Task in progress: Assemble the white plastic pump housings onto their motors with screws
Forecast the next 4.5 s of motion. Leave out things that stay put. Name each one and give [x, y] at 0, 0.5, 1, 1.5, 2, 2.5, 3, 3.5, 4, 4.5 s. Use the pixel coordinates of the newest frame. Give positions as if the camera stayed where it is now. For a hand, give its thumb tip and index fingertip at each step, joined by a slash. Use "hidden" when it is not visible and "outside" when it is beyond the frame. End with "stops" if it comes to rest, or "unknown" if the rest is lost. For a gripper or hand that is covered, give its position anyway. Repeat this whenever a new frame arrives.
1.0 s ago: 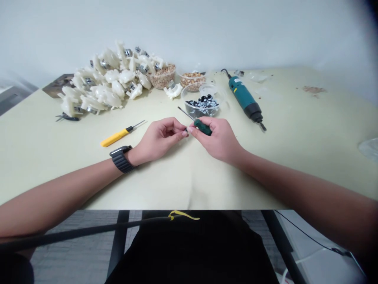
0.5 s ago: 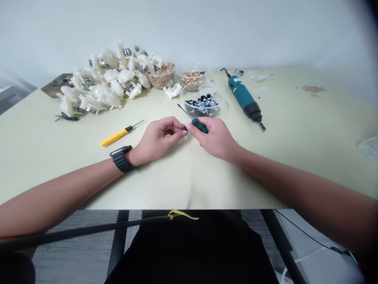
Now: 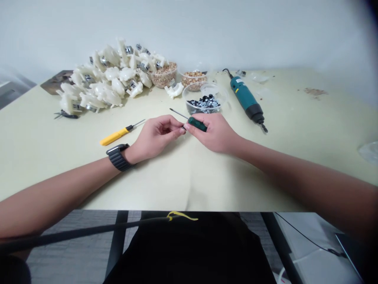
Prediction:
green-handled screwdriver: [193, 121] [193, 117] [197, 117] [196, 118] [196, 118] [203, 117] [202, 119] [202, 120] [204, 123] [204, 123]
small black part with screw: [184, 128] [184, 127] [183, 127] [183, 128] [185, 129] [177, 121] [175, 120] [176, 120] [177, 121] [177, 123]
left hand: [187, 133]/[183, 130] [186, 131]/[183, 129] [188, 130]/[184, 130] [189, 132]/[183, 132] [189, 135]/[185, 132] [177, 123]/[177, 121] [176, 121]/[175, 120] [177, 121]/[176, 122] [178, 122]/[178, 122] [180, 123]/[180, 123]
right hand: [185, 125]/[198, 133] [183, 120]/[192, 131] [186, 127]/[188, 125] [185, 126]/[189, 128] [181, 126]/[193, 133] [196, 123]/[202, 124] [199, 124]/[198, 121] [199, 124]/[198, 123] [199, 129]/[203, 126] [199, 127]/[205, 130]

